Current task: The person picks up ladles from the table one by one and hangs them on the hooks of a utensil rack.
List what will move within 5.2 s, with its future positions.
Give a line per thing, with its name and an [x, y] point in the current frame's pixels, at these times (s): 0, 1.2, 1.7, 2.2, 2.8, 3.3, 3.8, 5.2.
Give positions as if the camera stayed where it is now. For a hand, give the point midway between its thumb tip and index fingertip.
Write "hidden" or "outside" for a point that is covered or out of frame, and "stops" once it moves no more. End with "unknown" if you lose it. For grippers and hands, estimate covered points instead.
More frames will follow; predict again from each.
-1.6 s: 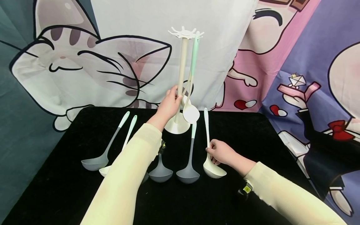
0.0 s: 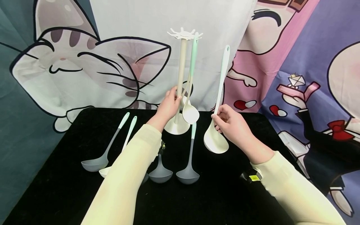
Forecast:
white ladle with mint handle: [218, 107] [194, 101] [193, 100] [191, 98] [188, 97] [185, 94] [185, 92] [184, 90]
right hand: [213, 117] [193, 113] [192, 112] [191, 110] [186, 109] [184, 107] [183, 107] [204, 134]

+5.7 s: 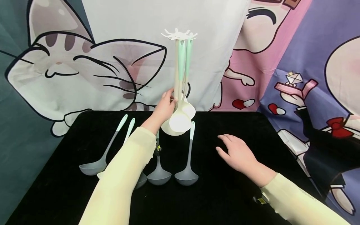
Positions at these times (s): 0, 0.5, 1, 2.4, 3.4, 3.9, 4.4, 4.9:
white ladle with mint handle: [181, 91] [181, 91] [181, 91] [185, 88] [190, 82] [191, 82] stops
right hand: [218, 143] [223, 146] [224, 147] [227, 147] stops

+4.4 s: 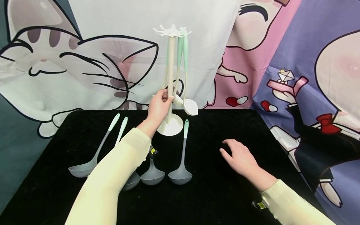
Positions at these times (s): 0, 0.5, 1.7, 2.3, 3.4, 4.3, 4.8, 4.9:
left hand: [171, 94] [170, 94] [145, 133] [133, 144] unknown
right hand: [222, 146] [221, 147] [205, 150] [190, 154] [183, 154] [186, 155] [184, 160] [184, 159]

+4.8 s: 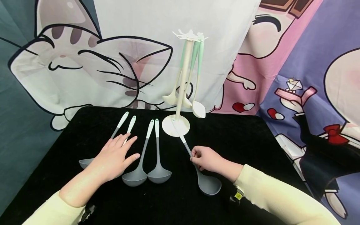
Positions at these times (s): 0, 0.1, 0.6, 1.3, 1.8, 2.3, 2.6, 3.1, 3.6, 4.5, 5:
grey ladle with mint handle: [193, 159] [193, 158] [199, 142] [210, 107] [208, 97] [206, 97] [206, 96] [202, 95] [195, 93] [190, 90] [189, 88]
right hand: [191, 160] [191, 160] [196, 143] [208, 109] [205, 99] [204, 100] [203, 100] [199, 99] [193, 99] [194, 106] [204, 128]

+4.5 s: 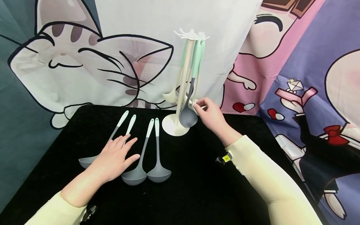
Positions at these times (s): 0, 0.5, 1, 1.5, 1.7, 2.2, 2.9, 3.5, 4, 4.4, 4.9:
left hand: [136, 147] [137, 146] [135, 145] [138, 142] [141, 132] [158, 104] [176, 90] [182, 92] [184, 95] stops
right hand: [195, 105] [204, 127] [215, 142] [218, 145] [218, 146] [219, 148] [220, 149] [221, 150] [222, 151] stops

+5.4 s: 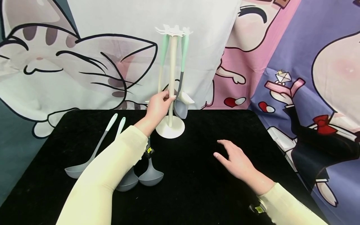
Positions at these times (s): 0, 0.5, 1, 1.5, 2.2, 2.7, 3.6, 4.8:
white ladle with mint handle: [183, 94] [184, 94] [185, 79] stops
left hand: [174, 97] [175, 98] [174, 99] [173, 99] [171, 96] [160, 103] [148, 141] [149, 149]

